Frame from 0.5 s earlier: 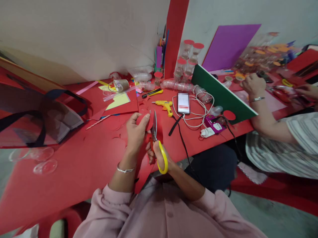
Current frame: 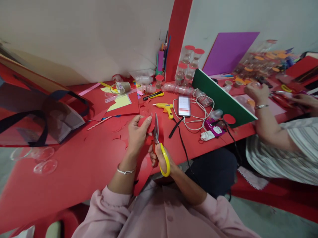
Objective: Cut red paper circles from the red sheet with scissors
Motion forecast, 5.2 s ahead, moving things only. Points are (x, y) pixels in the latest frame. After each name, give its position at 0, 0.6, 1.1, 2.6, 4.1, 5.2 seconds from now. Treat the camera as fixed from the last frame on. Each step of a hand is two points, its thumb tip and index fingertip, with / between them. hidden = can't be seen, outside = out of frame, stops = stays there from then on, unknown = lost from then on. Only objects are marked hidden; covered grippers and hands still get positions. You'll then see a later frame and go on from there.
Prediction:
yellow-handled scissors: (158, 143) (159, 144) (160, 144) (166, 147) (169, 146) hidden
red paper circle: (146, 124) (147, 123) (147, 124) (151, 127) (155, 130) (154, 129)
left hand: (151, 118)/(148, 123) (152, 117)/(148, 123) (152, 118)/(148, 123) (155, 122)/(150, 126) (158, 124)/(153, 128) (158, 124)/(154, 127)
right hand: (158, 144)/(149, 153) (158, 145)/(151, 154) (159, 145)/(153, 154) (165, 151)/(161, 159) (168, 151)/(161, 155) unknown

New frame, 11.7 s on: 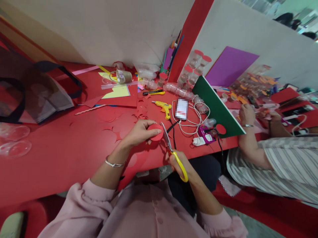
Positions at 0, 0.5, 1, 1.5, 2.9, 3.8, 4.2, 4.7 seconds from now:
right hand: (171, 155)/(170, 163) (169, 155)/(170, 163) (169, 156)/(169, 163) (169, 155)/(167, 162) (167, 153)/(162, 156) (165, 153)/(158, 158) (165, 152)/(157, 157) (166, 154)/(160, 159)

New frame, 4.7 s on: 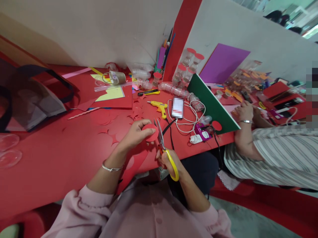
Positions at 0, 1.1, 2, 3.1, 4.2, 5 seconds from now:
yellow-handled scissors: (165, 149) (165, 151) (173, 139) (174, 132) (159, 114) (157, 116)
red paper circle: (151, 132) (151, 136) (155, 131) (150, 126) (141, 118) (143, 119)
left hand: (156, 130)/(151, 133) (156, 134)/(155, 134) (158, 128)/(154, 131) (156, 125)/(151, 124) (142, 115)/(142, 112) (145, 114)/(141, 113)
right hand: (163, 154)/(157, 160) (163, 156)/(159, 160) (153, 140)/(159, 138) (157, 133)/(158, 138) (148, 115)/(148, 121) (147, 117)/(149, 121)

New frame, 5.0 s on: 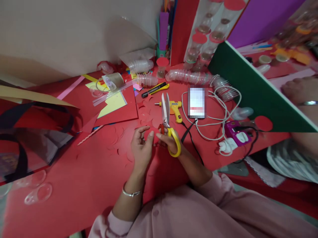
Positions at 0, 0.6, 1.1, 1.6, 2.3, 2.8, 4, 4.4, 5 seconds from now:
yellow-handled scissors: (168, 128) (169, 127) (164, 133) (170, 134) (179, 126) (182, 126) (172, 147) (178, 159) (186, 139)
red paper circle: (152, 137) (152, 137) (152, 139) (155, 140) (157, 135) (158, 137) (147, 141) (147, 144) (153, 149)
left hand: (153, 132)/(148, 128) (152, 133)/(152, 129) (152, 131)/(148, 132) (152, 133)/(151, 133) (160, 136)/(156, 138) (159, 139)/(156, 140) (149, 138)/(148, 141) (149, 139)/(146, 145) (157, 150)/(156, 149)
right hand: (156, 134)/(160, 135) (156, 134)/(161, 134) (152, 139)/(159, 138) (155, 135)/(161, 136) (164, 127)/(166, 133) (167, 128)/(171, 135) (167, 156)/(171, 150) (172, 168)/(168, 165) (161, 146)/(169, 137)

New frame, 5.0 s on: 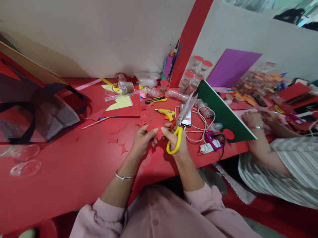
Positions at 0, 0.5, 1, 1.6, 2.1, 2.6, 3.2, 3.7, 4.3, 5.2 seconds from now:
yellow-handled scissors: (178, 126) (171, 143) (168, 148) (167, 148) (167, 147) (166, 147) (172, 137) (165, 119) (167, 121) (167, 131)
red paper circle: (155, 132) (151, 129) (151, 130) (153, 131) (152, 131) (152, 131) (153, 131) (149, 127) (152, 127) (145, 128)
left hand: (159, 129)/(156, 132) (156, 127)/(154, 129) (155, 128)/(153, 127) (156, 129)/(155, 129) (156, 129)/(154, 129) (156, 129)/(154, 129) (158, 129)/(156, 129) (155, 128)/(152, 122) (156, 128)/(150, 122) (150, 125)/(148, 125)
right hand: (161, 128)/(166, 126) (166, 146)/(162, 150) (166, 152)/(160, 157) (164, 152)/(160, 158) unknown

